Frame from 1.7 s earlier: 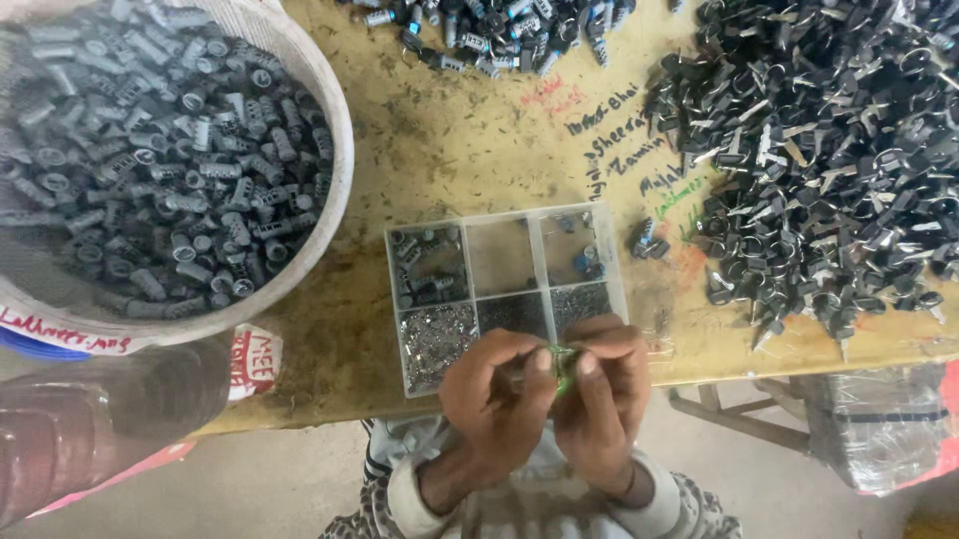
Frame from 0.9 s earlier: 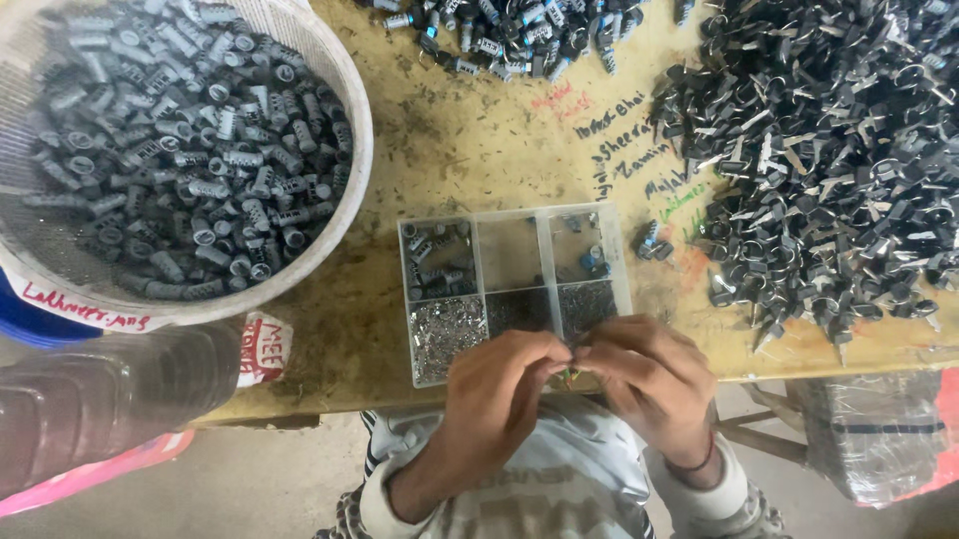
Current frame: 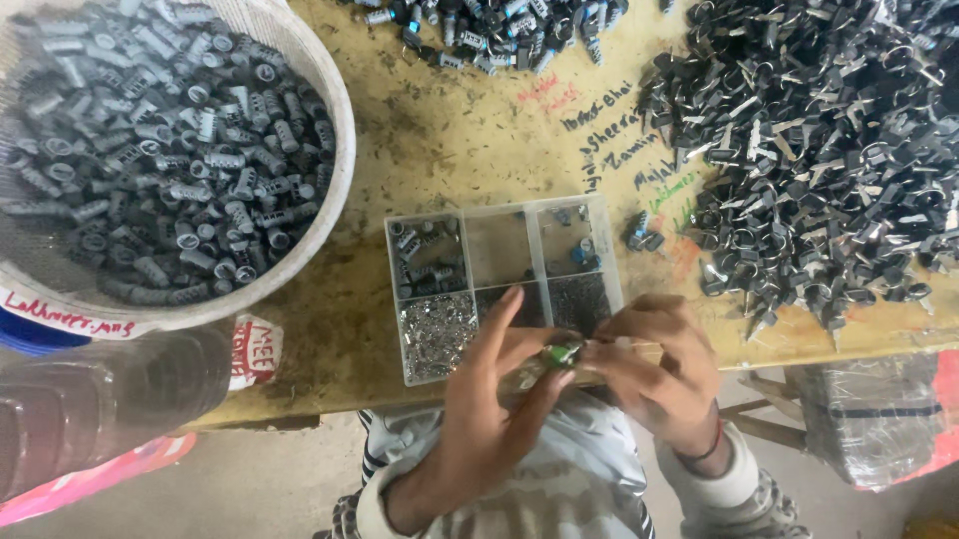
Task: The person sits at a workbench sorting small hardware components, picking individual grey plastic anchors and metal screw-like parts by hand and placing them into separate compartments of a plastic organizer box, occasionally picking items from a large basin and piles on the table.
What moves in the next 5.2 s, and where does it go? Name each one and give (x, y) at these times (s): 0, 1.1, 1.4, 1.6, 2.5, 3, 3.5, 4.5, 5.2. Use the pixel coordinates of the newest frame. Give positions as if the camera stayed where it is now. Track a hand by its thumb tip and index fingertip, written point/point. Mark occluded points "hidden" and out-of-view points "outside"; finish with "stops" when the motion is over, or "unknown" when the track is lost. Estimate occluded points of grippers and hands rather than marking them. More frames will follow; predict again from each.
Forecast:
small green foil packet: (560, 355) (531, 358) (526, 356) (526, 358) (528, 362) (531, 448) hidden hidden hidden
left hand: (563, 373)/(518, 288) (528, 376)/(507, 294) (520, 370)/(501, 294) (519, 374)/(506, 302) (492, 359)/(485, 350) (502, 434)/(501, 422) (486, 508)/(471, 512) (484, 372)/(488, 365) (415, 373)/(418, 350)
right hand: (586, 347)/(591, 345) (557, 357)/(566, 334) (550, 360)/(558, 328) (554, 361)/(559, 338) (531, 376)/(529, 346) (512, 450)/(513, 414) outside/(565, 538) (715, 527)/(699, 505) (478, 356)/(481, 346)

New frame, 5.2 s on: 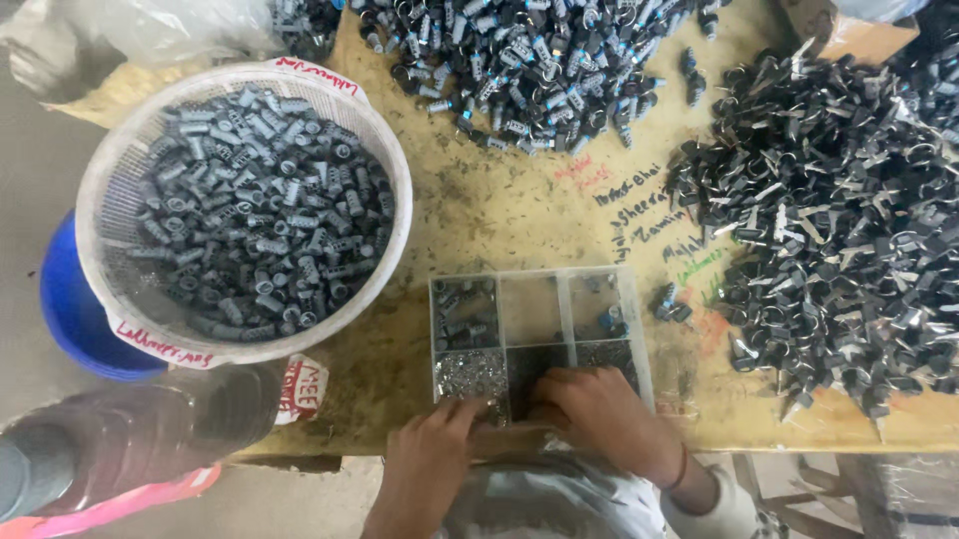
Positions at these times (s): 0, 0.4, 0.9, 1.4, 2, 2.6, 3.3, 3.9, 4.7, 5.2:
left hand: (479, 427)/(482, 404) (477, 418)/(480, 402) (482, 421)/(482, 398) (528, 401)/(529, 388) (531, 401)/(535, 385) (535, 404)/(537, 388) (540, 402)/(545, 402) (540, 400)/(544, 402) (538, 410)/(541, 408) (537, 407)/(540, 410)
right hand: (541, 414)/(542, 404) (552, 406)/(534, 379) (550, 395)/(544, 375) (549, 388)/(553, 377) (562, 392)/(549, 394) (553, 393)/(546, 384) (561, 402)/(574, 380) (562, 403)/(562, 388) (560, 408)/(550, 409) (553, 404)/(552, 397)

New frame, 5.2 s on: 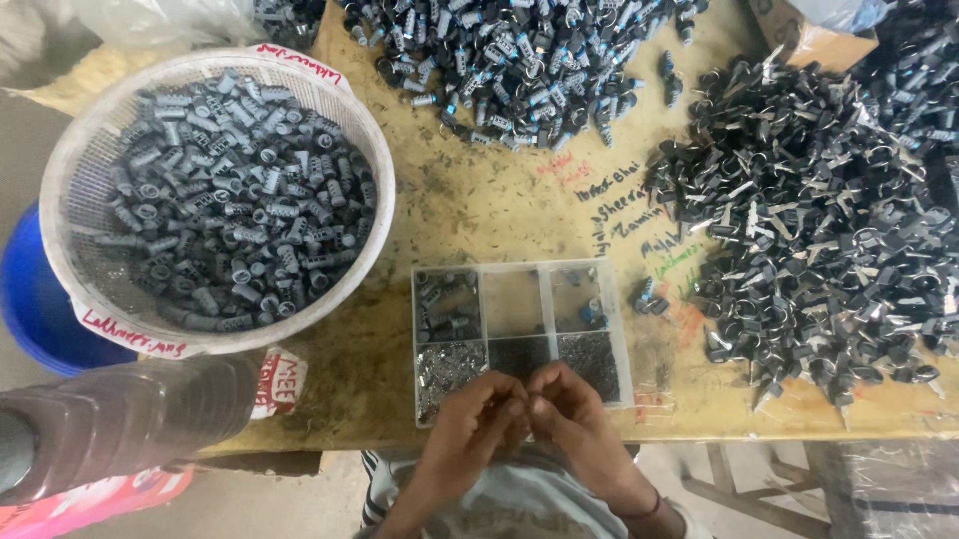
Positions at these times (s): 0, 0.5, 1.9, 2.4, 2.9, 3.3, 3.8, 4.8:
small round metal cap: hidden hidden hidden hidden (539, 410) (544, 421) (529, 433) (538, 414)
left hand: (518, 406)/(521, 409) (521, 407)/(525, 401) (527, 409)/(527, 407) (520, 416)/(521, 411) (528, 416)/(533, 411) (535, 425)/(536, 417) (524, 445)/(528, 441) (520, 423)/(519, 425)
right hand: (534, 403)/(533, 396) (539, 396)/(534, 391) (549, 396)/(545, 386) (603, 382)/(604, 372) (553, 422)/(556, 411) (554, 426)/(557, 419) (544, 455)/(540, 434) (541, 428)/(533, 397)

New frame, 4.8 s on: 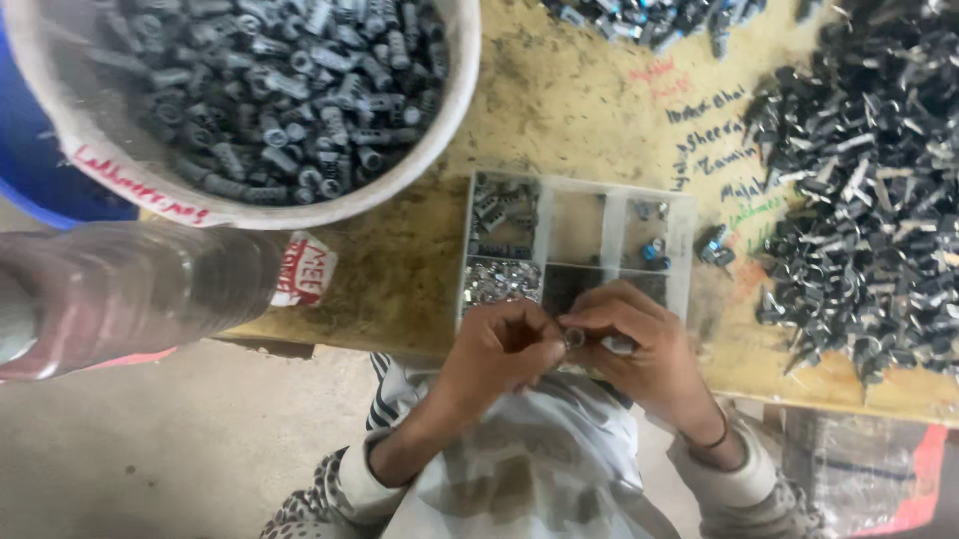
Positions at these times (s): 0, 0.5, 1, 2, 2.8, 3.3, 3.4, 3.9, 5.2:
lock cylinder with blue end: (653, 253) (653, 253) (653, 253) (650, 266) (597, 341) (568, 349) (563, 351) (535, 358) hidden
black keys in blue-banded lock cylinder: (712, 246) (712, 246) (712, 246) (712, 246) (712, 246) (712, 246) (712, 246) (682, 261) hidden
small round metal cap: (574, 338) (549, 342) (563, 356) (557, 343) hidden hidden hidden hidden hidden
left hand: (553, 345)/(551, 346) (545, 357)/(538, 356) (554, 362)/(554, 341) (546, 344)/(556, 335) (560, 369)/(574, 357) (569, 379)/(582, 344) (573, 381)/(587, 352) (528, 365)/(542, 342) (487, 368)/(487, 353)
right hand: (573, 352)/(573, 321) (583, 356)/(562, 337) (566, 368)/(566, 335) (652, 277)/(648, 260) (606, 356)/(607, 346) (574, 371)/(582, 341) (569, 375)/(581, 341) (663, 288)/(695, 254) (530, 412)/(555, 349)

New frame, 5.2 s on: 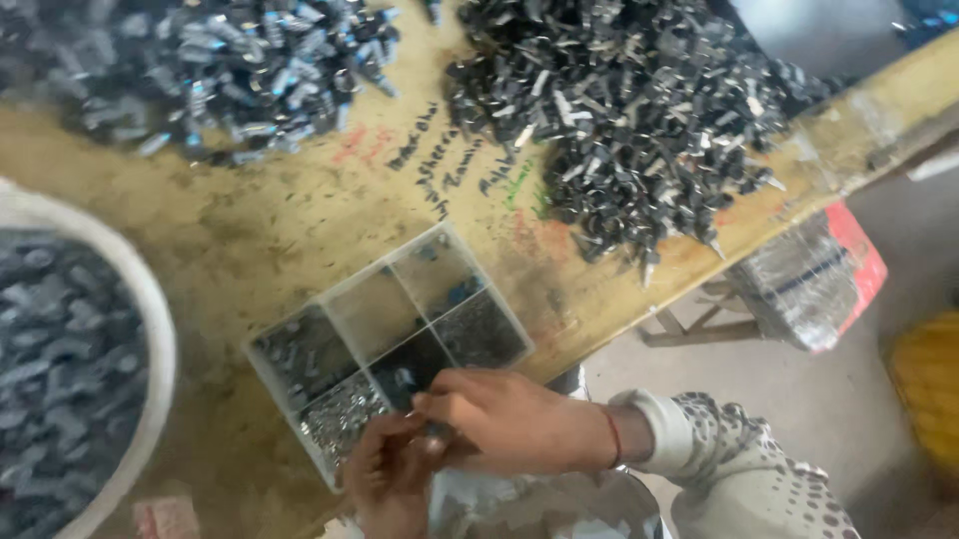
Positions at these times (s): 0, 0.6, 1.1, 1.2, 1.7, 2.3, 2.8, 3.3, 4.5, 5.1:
tiny silver metal piece: hidden hidden hidden hidden hidden (383, 412) (387, 415) (397, 412) (400, 415) (430, 394)
left hand: (428, 441)/(418, 429) (376, 420)/(369, 410) (347, 426)/(346, 417) (348, 425)/(346, 417) (347, 427)/(344, 419) (377, 427)/(369, 414) (382, 428)/(371, 417) (385, 430)/(382, 413) (392, 430)/(385, 417) (423, 414)/(415, 397)
right hand: (455, 468)/(429, 404) (432, 346)/(426, 335) (434, 397)/(403, 374) (429, 400)/(405, 379) (423, 403)/(413, 386) (433, 410)/(419, 387) (417, 411)/(417, 389) (415, 418)/(418, 399) (420, 425)/(416, 407) (448, 395)/(436, 392)

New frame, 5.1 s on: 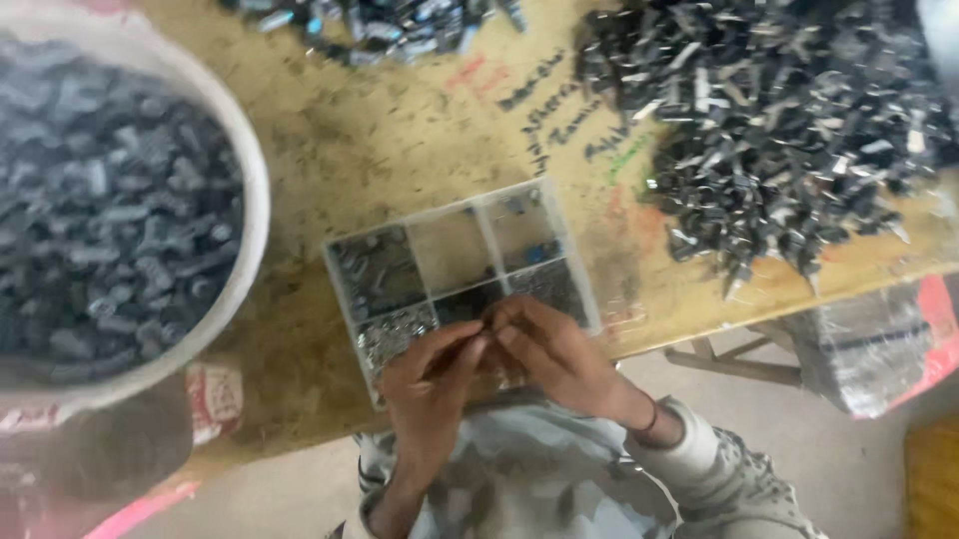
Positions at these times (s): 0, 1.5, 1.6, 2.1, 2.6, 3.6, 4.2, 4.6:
tiny silver metal piece: (487, 329) (503, 328) (499, 329) (507, 339) (485, 344) (504, 357) (508, 352) (505, 361)
left hand: (475, 347)/(471, 329) (486, 335)/(492, 323) (485, 336)/(491, 325) (497, 347)/(498, 328) (484, 349)/(486, 340) (491, 358)/(493, 352) (495, 358)/(495, 351) (505, 370)/(507, 364)
right hand: (506, 335)/(493, 330) (512, 331)/(500, 318) (521, 322)/(506, 303) (526, 347)/(522, 331) (555, 300)/(554, 288) (558, 315)/(551, 303) (519, 353)/(521, 344) (521, 370)/(510, 352)

